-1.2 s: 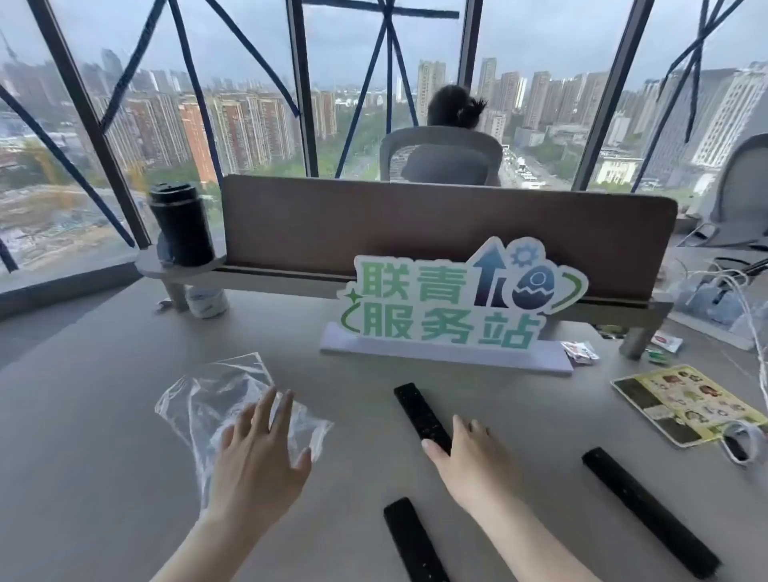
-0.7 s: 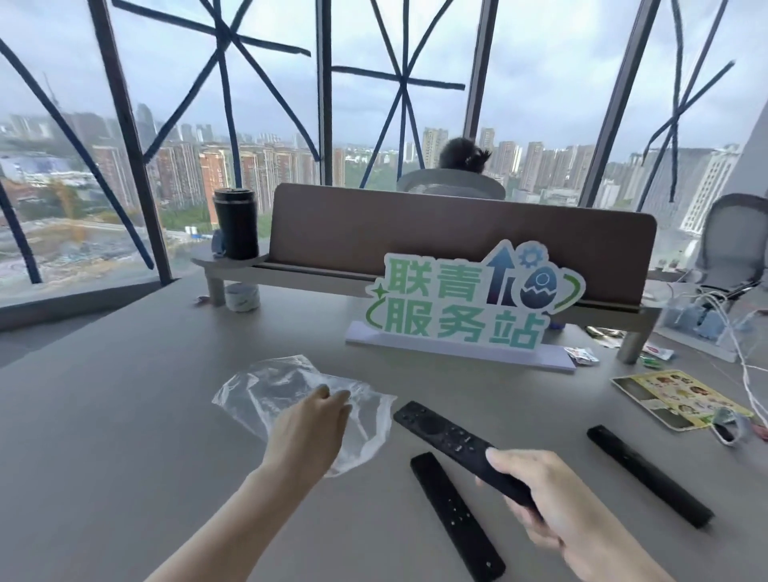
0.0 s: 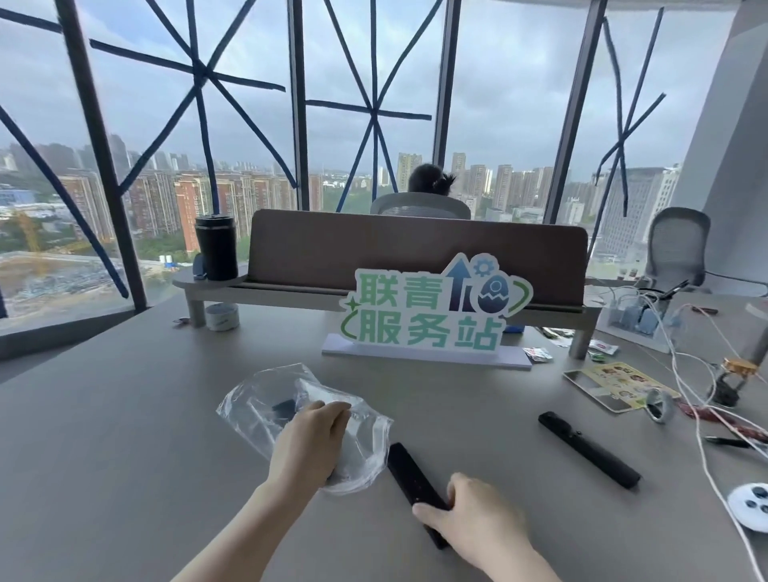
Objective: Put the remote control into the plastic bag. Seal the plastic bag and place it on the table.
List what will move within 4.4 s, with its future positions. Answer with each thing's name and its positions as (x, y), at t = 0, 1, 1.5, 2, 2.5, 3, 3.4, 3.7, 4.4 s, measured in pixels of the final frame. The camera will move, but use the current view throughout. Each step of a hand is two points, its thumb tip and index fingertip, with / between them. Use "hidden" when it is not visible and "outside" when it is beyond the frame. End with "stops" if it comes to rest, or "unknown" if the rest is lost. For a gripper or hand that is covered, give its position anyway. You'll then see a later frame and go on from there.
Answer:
clear plastic zip bag: (306, 426) (391, 447) (375, 453) (377, 455) (372, 455) (400, 395) (453, 487) (480, 486) (509, 478)
short black remote: (419, 492) (455, 478) (455, 478) hidden hidden hidden hidden hidden hidden
long black remote: (588, 449) (579, 438) (561, 461) (405, 478) hidden hidden hidden hidden hidden
left hand: (343, 409)/(352, 406) (436, 411)/(433, 428) (389, 409)/(402, 428) (402, 419)/(412, 424) (346, 501)/(369, 457) (327, 297)/(332, 288) (357, 366)/(364, 356) (377, 343)/(381, 347) (451, 329)/(456, 338)
right hand: (415, 498)/(449, 506) (584, 456)/(568, 453) (576, 462)/(590, 487) (439, 474)/(421, 485) (458, 462)/(444, 454) (476, 297)/(465, 297) (508, 333)/(506, 348) (559, 341)/(555, 354) (459, 334)/(463, 335)

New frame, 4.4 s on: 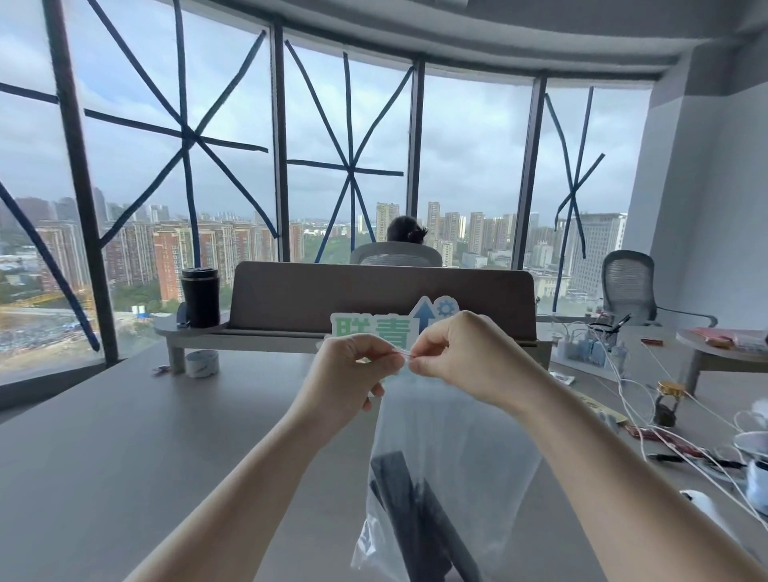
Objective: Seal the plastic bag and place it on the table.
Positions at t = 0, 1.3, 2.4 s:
clear plastic zip bag: (444, 474) (364, 443) (235, 375)
left hand: (400, 358)/(403, 365) (301, 332)/(304, 337) (180, 362)/(187, 362)
right hand: (406, 361)/(410, 363) (447, 362)/(452, 376) (277, 369)/(279, 379)

